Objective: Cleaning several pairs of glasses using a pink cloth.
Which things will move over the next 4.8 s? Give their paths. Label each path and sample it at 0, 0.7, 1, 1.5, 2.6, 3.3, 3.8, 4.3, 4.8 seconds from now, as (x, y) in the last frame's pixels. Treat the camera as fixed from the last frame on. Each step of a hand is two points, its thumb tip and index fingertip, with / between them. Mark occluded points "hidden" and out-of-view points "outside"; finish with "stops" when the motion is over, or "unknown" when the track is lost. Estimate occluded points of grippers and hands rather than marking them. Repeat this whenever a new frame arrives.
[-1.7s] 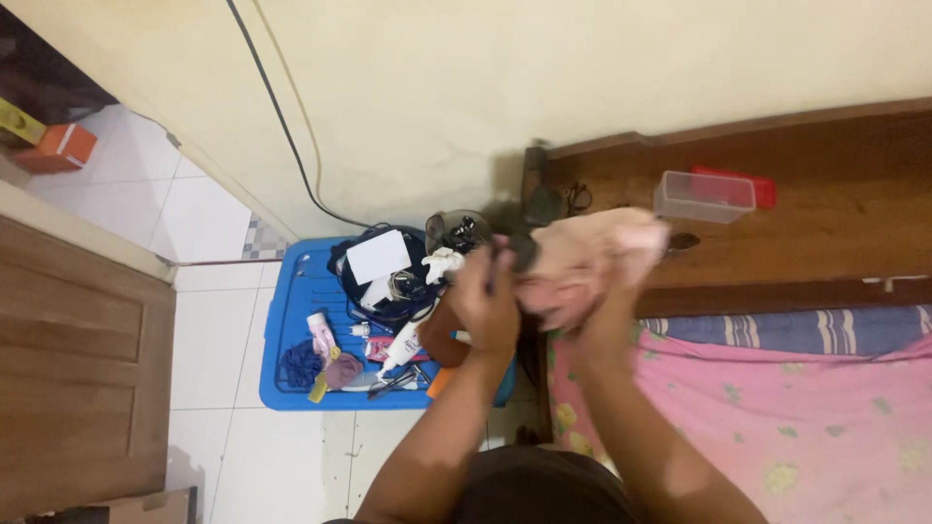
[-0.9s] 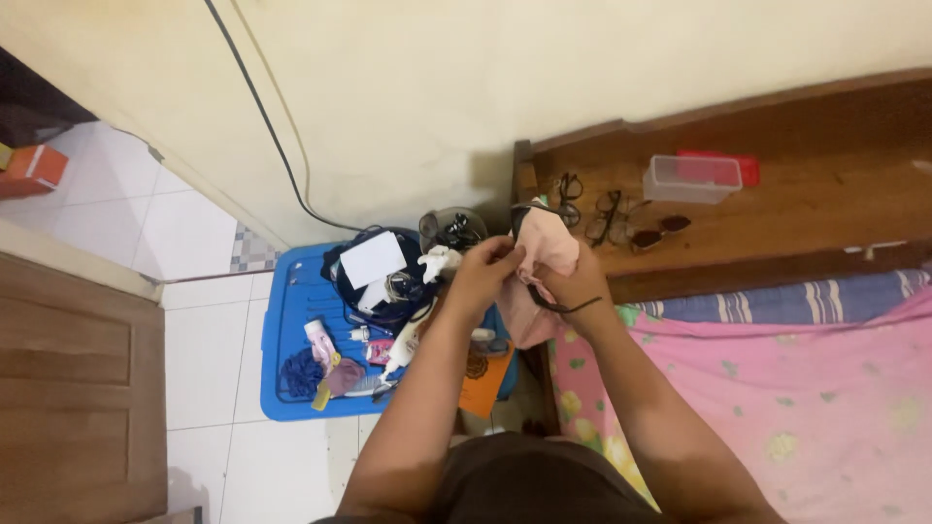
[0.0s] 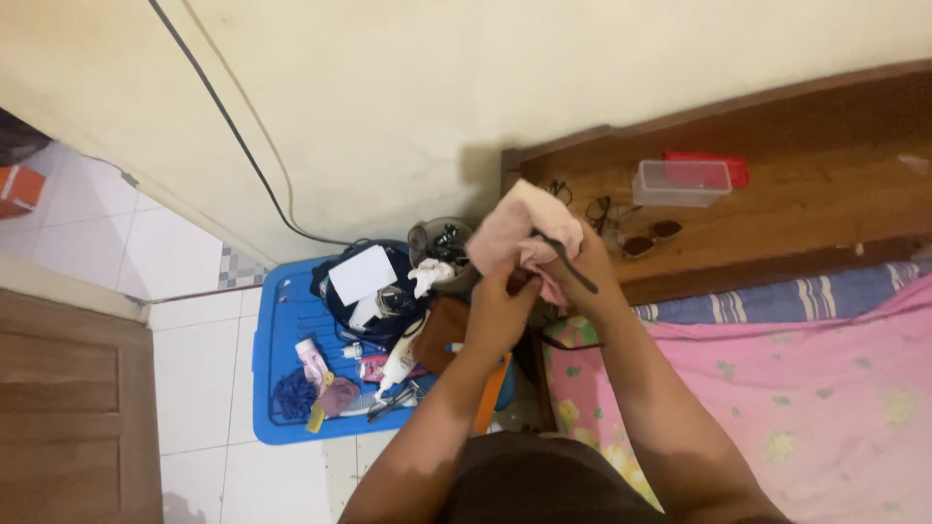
pink cloth: (524, 236) (533, 276) (586, 210) (586, 185) (624, 216) (612, 227) (485, 239) (478, 239) (485, 248)
dark sunglasses with yellow mirrored lenses: (550, 284) (522, 270) (510, 260) (524, 261) (556, 274) (573, 241) (583, 223) stops
left hand: (537, 280)/(527, 253) (512, 271)/(509, 255) (500, 251)/(496, 241) (516, 255)/(516, 250) (553, 267)/(546, 262) (552, 241)/(551, 231) (431, 266)/(422, 260) (436, 229)/(426, 232) (436, 230)/(428, 229)
right hand: (533, 253)/(548, 222) (534, 283)/(535, 241) (601, 232)/(607, 206) (590, 192)/(605, 170) (637, 218)/(654, 201) (616, 230)/(627, 222) (498, 241)/(504, 228) (487, 239)/(496, 232) (494, 251)/(503, 244)

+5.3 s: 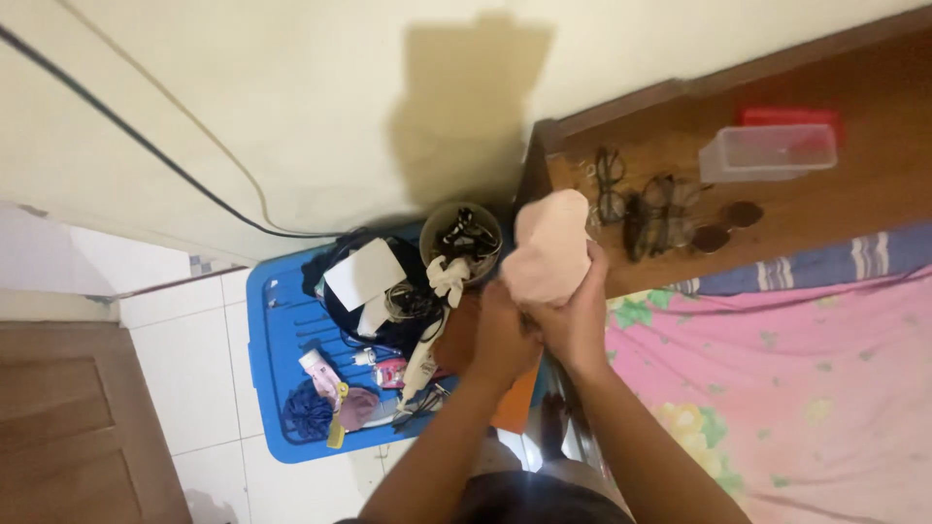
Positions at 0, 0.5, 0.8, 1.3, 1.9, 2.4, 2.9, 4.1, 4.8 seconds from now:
pink cloth: (549, 249) (684, 286) (668, 324) (674, 326) (668, 357) (709, 353) (699, 310) (676, 315) (692, 274)
large brown-tinted sunglasses: (482, 246) (543, 294) (592, 298) (607, 332) (598, 306) (628, 316) (599, 293) (591, 283) (580, 282)
left hand: (534, 310)/(523, 292) (587, 327)/(592, 322) (641, 341)/(624, 303) (619, 354)/(621, 326) (611, 339)/(623, 317) (591, 356)/(592, 344) (616, 338)/(616, 314) (606, 323)/(625, 304) (619, 317)/(586, 306)
right hand: (541, 289)/(584, 243) (725, 304)/(733, 253) (677, 361)/(694, 316) (680, 353)/(686, 319) (657, 401)/(683, 328) (687, 368)/(660, 316) (728, 302)/(704, 261) (678, 363)/(683, 301) (677, 305)/(677, 272)

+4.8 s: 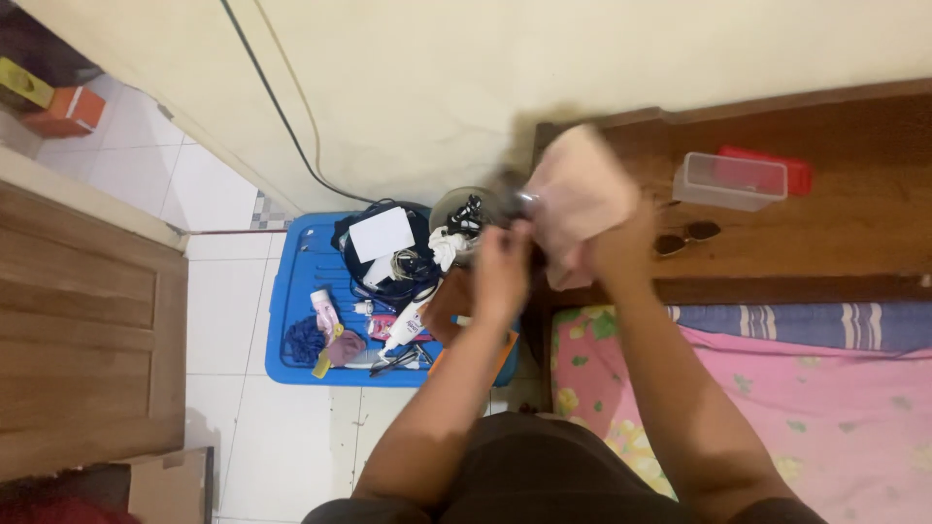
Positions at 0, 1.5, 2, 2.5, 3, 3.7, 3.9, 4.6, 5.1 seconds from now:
pink cloth: (580, 198) (672, 209) (643, 225) (502, 196) (491, 194) (498, 206) (500, 211) (535, 198) (526, 211)
large brown-tinted sunglasses: (510, 211) (586, 276) (588, 220) (578, 226) stops
black sunglasses: hidden hidden hidden hidden hidden (453, 189) (430, 179) (504, 204) (471, 226)
left hand: (524, 229)/(506, 225) (604, 273)/(597, 289) (592, 206)/(591, 216) (441, 225)/(437, 223) (456, 230)/(442, 215) (460, 197)/(438, 192) (441, 188)/(417, 170) (508, 263)/(506, 243) (465, 266)/(482, 268)
right hand: (564, 219)/(571, 197) (674, 222)/(700, 201) (644, 252)/(670, 218) (504, 204)/(519, 187) (492, 198)/(508, 188) (500, 215)/(517, 200) (503, 221)/(523, 203) (525, 216)/(531, 210) (529, 230)/(557, 201)

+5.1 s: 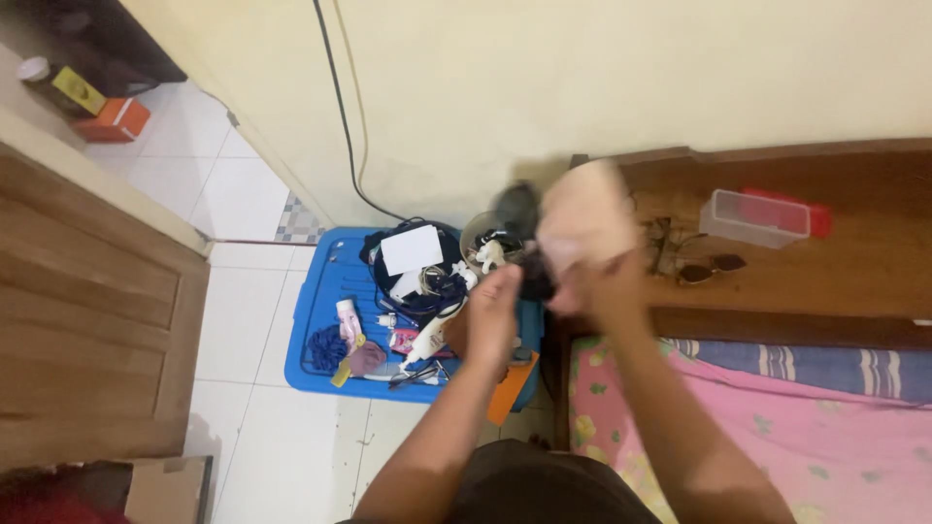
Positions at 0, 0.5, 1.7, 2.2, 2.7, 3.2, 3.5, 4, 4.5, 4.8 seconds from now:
pink cloth: (585, 229) (526, 265) (636, 215) (497, 236) (575, 233) (536, 258) (539, 263) (622, 245) (554, 280) (598, 275)
black sunglasses: (524, 240) (512, 286) (468, 244) (521, 206) (496, 247) (499, 239) (524, 298) (456, 254) (510, 274) (475, 252)
left hand: (516, 278)/(531, 283) (464, 226)/(482, 213) (434, 245)/(425, 230) (532, 281)/(536, 268) (490, 246)/(514, 244) (508, 263)/(533, 264) (521, 278)/(525, 279) (448, 265)/(464, 249) (493, 268)/(503, 261) (472, 252)/(494, 244)
right hand: (589, 247)/(617, 222) (556, 284)/(549, 246) (654, 226)/(686, 190) (547, 246)/(535, 240) (576, 240)/(610, 214) (524, 284)/(548, 251) (531, 284)/(553, 258) (665, 250)/(658, 224) (563, 291)/(575, 258) (625, 270)/(611, 264)

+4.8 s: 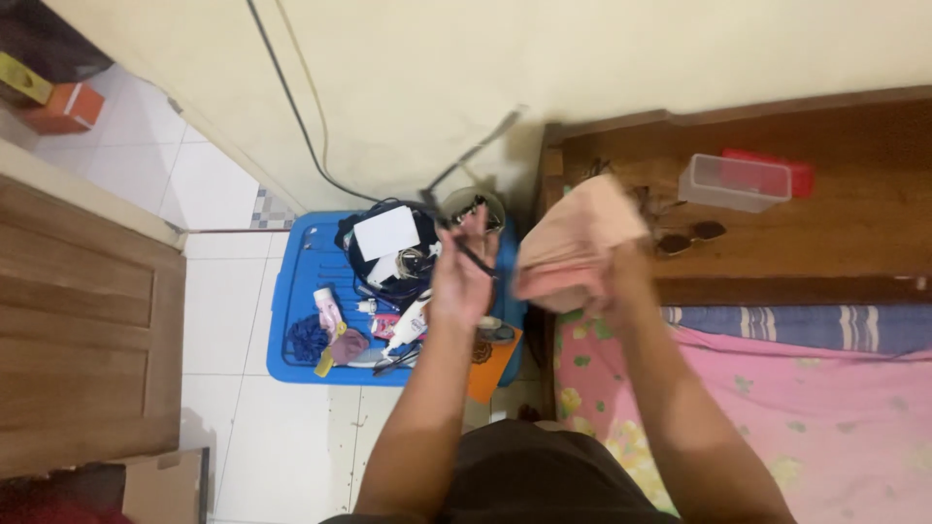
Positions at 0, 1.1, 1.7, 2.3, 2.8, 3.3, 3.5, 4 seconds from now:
pink cloth: (578, 243) (845, 253) (768, 281) (711, 254) (554, 217) (494, 218) (495, 227) (499, 239)
black sunglasses: (451, 230) (599, 264) (686, 240) (752, 217) stops
left hand: (447, 231)/(469, 220) (600, 249)/(603, 259) (701, 221)/(696, 230) (656, 215)/(657, 217) (497, 219)/(520, 227) (454, 203)/(455, 200) (469, 197)/(473, 184) (465, 190)/(473, 180)
right hand: (605, 236)/(590, 231) (867, 271)/(900, 251) (809, 289)/(802, 266) (745, 258)/(726, 242) (561, 222)/(571, 197) (504, 217)/(518, 207) (504, 233)/(522, 222) (508, 244)/(524, 235)

